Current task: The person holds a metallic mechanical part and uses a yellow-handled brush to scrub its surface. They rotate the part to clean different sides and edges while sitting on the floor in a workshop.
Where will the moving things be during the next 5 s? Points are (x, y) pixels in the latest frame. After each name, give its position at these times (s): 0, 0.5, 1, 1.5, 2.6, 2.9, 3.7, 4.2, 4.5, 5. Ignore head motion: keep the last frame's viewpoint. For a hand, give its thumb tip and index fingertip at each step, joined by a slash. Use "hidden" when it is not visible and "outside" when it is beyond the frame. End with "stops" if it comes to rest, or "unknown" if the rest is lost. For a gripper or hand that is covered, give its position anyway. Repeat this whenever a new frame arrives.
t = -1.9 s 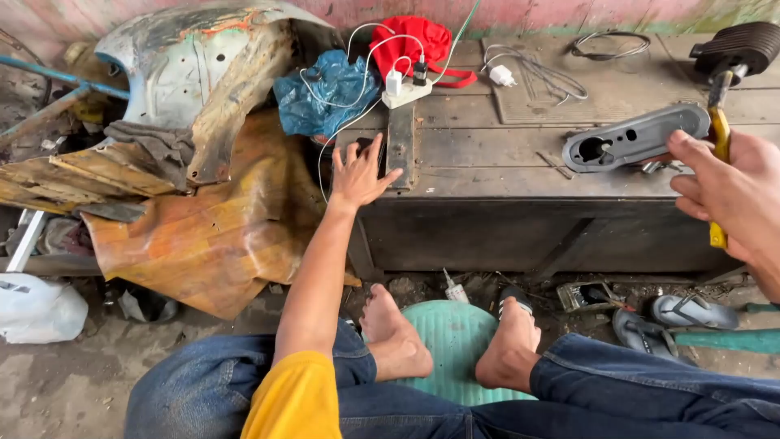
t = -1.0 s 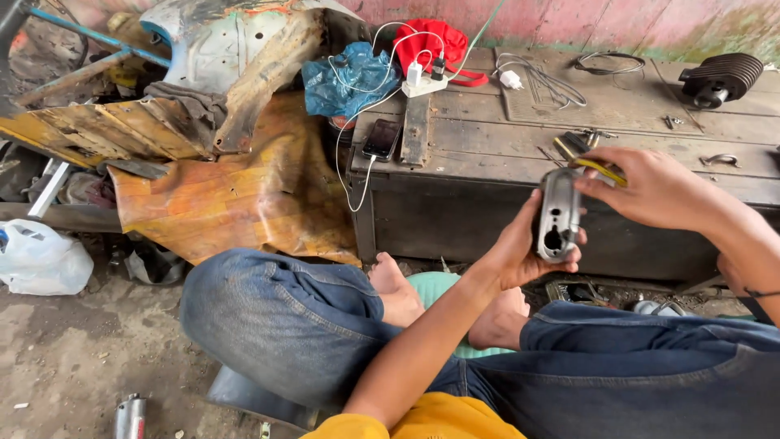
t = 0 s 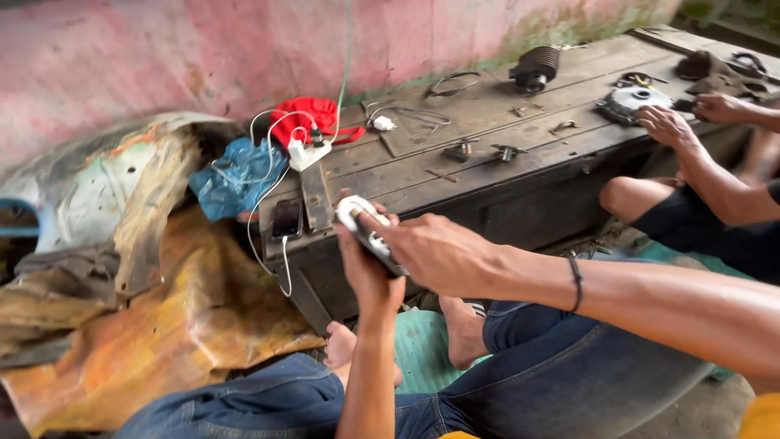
oval grey metal cover with holes: (369, 234) (356, 258) (366, 271) (352, 282) (384, 281) (377, 281) (379, 288) (369, 290) (359, 283) (338, 285)
yellow-handled brush: (408, 241) (380, 282) (390, 282) (373, 288) (403, 297) (406, 293) (400, 308) (395, 318) (393, 323) (371, 302)
left hand: (333, 224)/(344, 197) (323, 257)/(332, 238) (335, 259)/(345, 243) (317, 266)/(332, 246) (351, 260)/(365, 239) (348, 260)/(356, 242) (344, 262)/(366, 245) (329, 272)/(350, 252) (321, 269)/(337, 248) (326, 265)/(313, 252)
right hand: (392, 250)/(367, 228) (387, 298)/(360, 260) (375, 288)/(352, 247) (369, 302)/(344, 257) (403, 308)/(380, 270) (407, 308)/(389, 261) (401, 317)/(375, 280) (394, 337)/(370, 291) (400, 345)/(375, 297) (396, 321)/(350, 273)

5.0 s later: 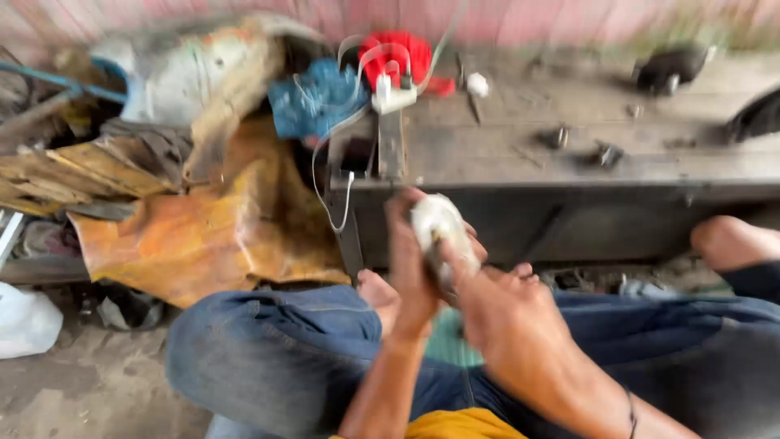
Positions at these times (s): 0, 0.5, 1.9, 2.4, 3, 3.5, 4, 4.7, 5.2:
oval grey metal cover with holes: (442, 244) (445, 257) (481, 277) (492, 278) (498, 273) (495, 273) (482, 262) (481, 266) (463, 251)
yellow-handled brush: (463, 271) (555, 256) (589, 134) (585, 176) (568, 181) (593, 150) (587, 204) (600, 206) (528, 275)
left hand: (439, 221)/(423, 202) (409, 213)/(438, 199) (464, 219)/(492, 205) (485, 226)/(515, 222) (488, 220)/(524, 233) (477, 223)/(509, 219) (464, 213)/(505, 220) (457, 221)/(487, 215) (426, 218)/(454, 202)
right hand: (481, 298)/(452, 235) (545, 266)/(546, 225) (553, 165)/(557, 177) (539, 176)/(561, 191) (519, 203)/(536, 204) (581, 124)/(604, 153) (530, 227)/(548, 215) (540, 220)/(551, 212) (492, 254)/(512, 252)

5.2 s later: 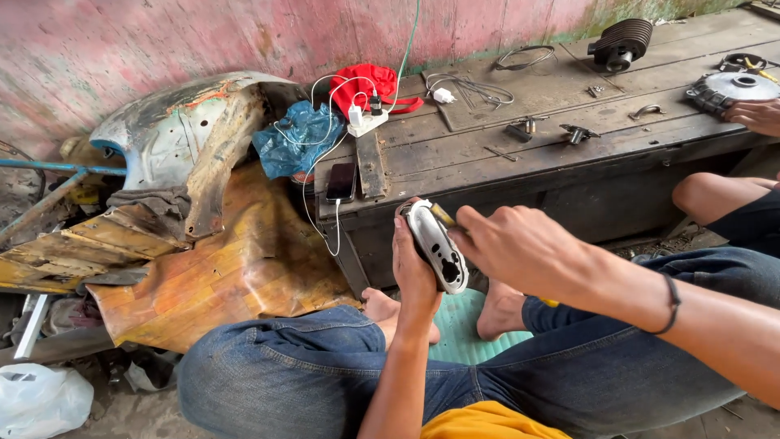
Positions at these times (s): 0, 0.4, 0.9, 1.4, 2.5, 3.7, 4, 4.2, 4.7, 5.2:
oval grey metal cover with holes: (436, 246) (433, 247) (437, 250) (450, 244) (499, 195) (496, 157) (475, 167) (480, 171) (482, 185) (501, 200)
yellow-handled brush: (494, 255) (482, 263) (490, 271) (493, 229) (529, 195) (547, 104) (553, 107) (554, 95) (562, 110) (584, 83)
left hand: (396, 222)/(420, 203) (398, 226)/(422, 207) (401, 229)/(425, 209) (402, 243)/(419, 215) (360, 190)/(340, 185) (468, 126)/(476, 101) (447, 139)/(466, 115) (457, 140)/(483, 116) (463, 145)/(482, 117) (496, 160)/(518, 128)
right hand: (457, 241)/(476, 237) (445, 246)/(463, 237) (454, 252)/(473, 248) (468, 250)/(488, 229) (506, 221)/(504, 164) (516, 121)/(526, 108) (529, 124)/(518, 131) (505, 137)/(515, 121) (512, 160)/(533, 149) (550, 127)/(550, 122)

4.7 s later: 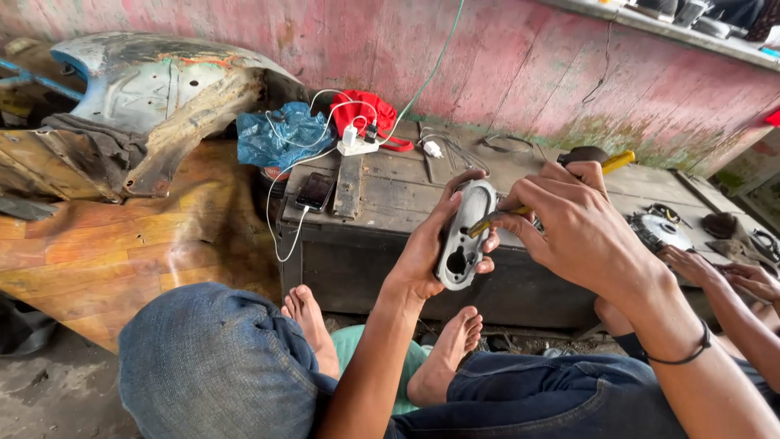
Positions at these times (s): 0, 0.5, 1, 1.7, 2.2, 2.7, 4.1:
oval grey metal cover with holes: (466, 235) (480, 254) (478, 256) (470, 243) (487, 272) (494, 277) (492, 287)
yellow-handled brush: (551, 195) (574, 180) (549, 214) (536, 234) (547, 215) (568, 206) (570, 227)
left hand: (461, 195)/(483, 177) (487, 218)/(511, 196) (482, 213)/(508, 203) (461, 195)/(497, 189) (488, 216)/(508, 207) (490, 222)/(513, 217) (496, 229)/(526, 224)
right hand: (498, 222)/(517, 219) (536, 206)/(538, 201) (493, 244)/(517, 241) (486, 256)/(498, 250) (496, 225)/(490, 220) (522, 212)/(516, 210) (520, 235)/(513, 239)

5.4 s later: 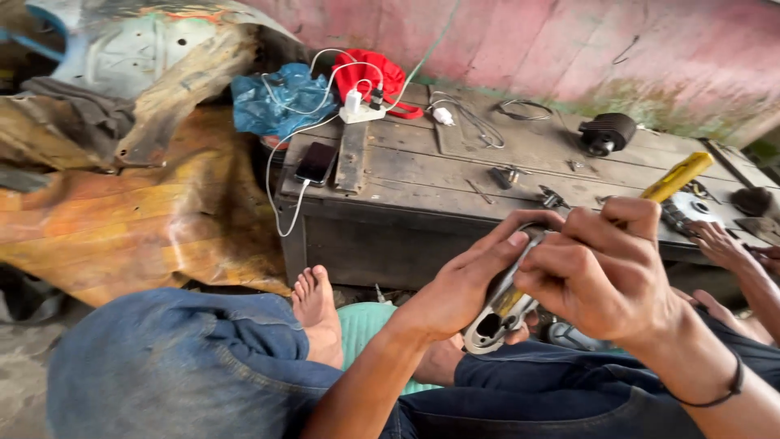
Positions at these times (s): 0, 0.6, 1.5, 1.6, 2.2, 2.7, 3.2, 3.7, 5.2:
oval grey metal cover with holes: (508, 293) (506, 289) (512, 296) (511, 296) (512, 297) (517, 291) (504, 280) (504, 277) (492, 272)
yellow-handled brush: (602, 235) (605, 229) (622, 227) (600, 234) (597, 237) (627, 195) (580, 207) (606, 189) (628, 213)
left hand: (525, 231)/(563, 224) (518, 230)/(558, 222) (528, 234)/(567, 228) (524, 233)/(563, 224) (527, 235)/(561, 220) (523, 231)/(554, 223) (509, 220)/(536, 216) (507, 218)/(536, 213) (495, 206)/(555, 201)
right hand: (519, 266)/(536, 261) (554, 228)/(545, 240) (524, 252)/(548, 256) (512, 268)/(534, 261) (512, 275)/(532, 267) (547, 209)/(572, 213) (540, 212)/(548, 234) (548, 192)/(560, 199) (612, 181)/(621, 210)

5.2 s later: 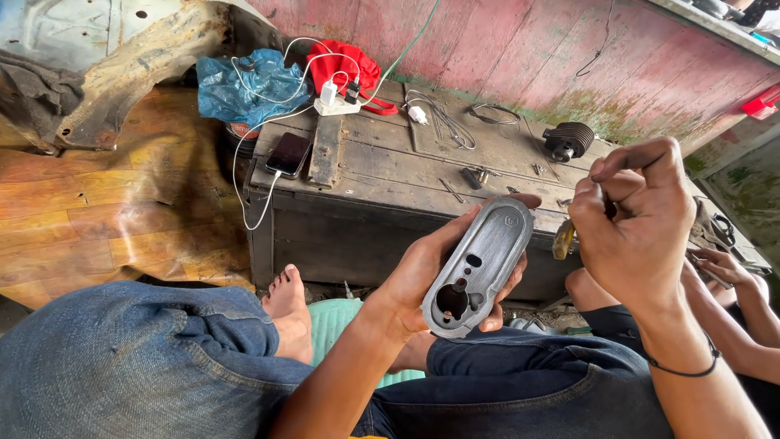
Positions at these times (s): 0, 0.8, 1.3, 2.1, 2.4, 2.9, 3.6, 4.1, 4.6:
oval grey metal cover with holes: (478, 267) (490, 270) (495, 283) (490, 289) (493, 287) (483, 284) (483, 289) stops
yellow-handled brush: (603, 213) (605, 197) (588, 207) (580, 227) (593, 214) (567, 226) (614, 199) (608, 216) (603, 218)
left hand: (483, 203)/(540, 200) (487, 212)/(523, 192) (499, 225)/(534, 210) (506, 231)/(541, 218) (503, 229)/(523, 217) (495, 226)/(513, 211) (492, 231)/(513, 217) (495, 236)/(521, 220) (495, 233)/(527, 221)
right hand: (590, 183)/(597, 210) (576, 185)/(576, 199) (554, 212)/(564, 194) (513, 235)/(526, 242) (516, 222)/(536, 229) (483, 264)/(508, 247) (532, 200)/(541, 217) (506, 231)/(528, 246) (507, 229)/(527, 244)

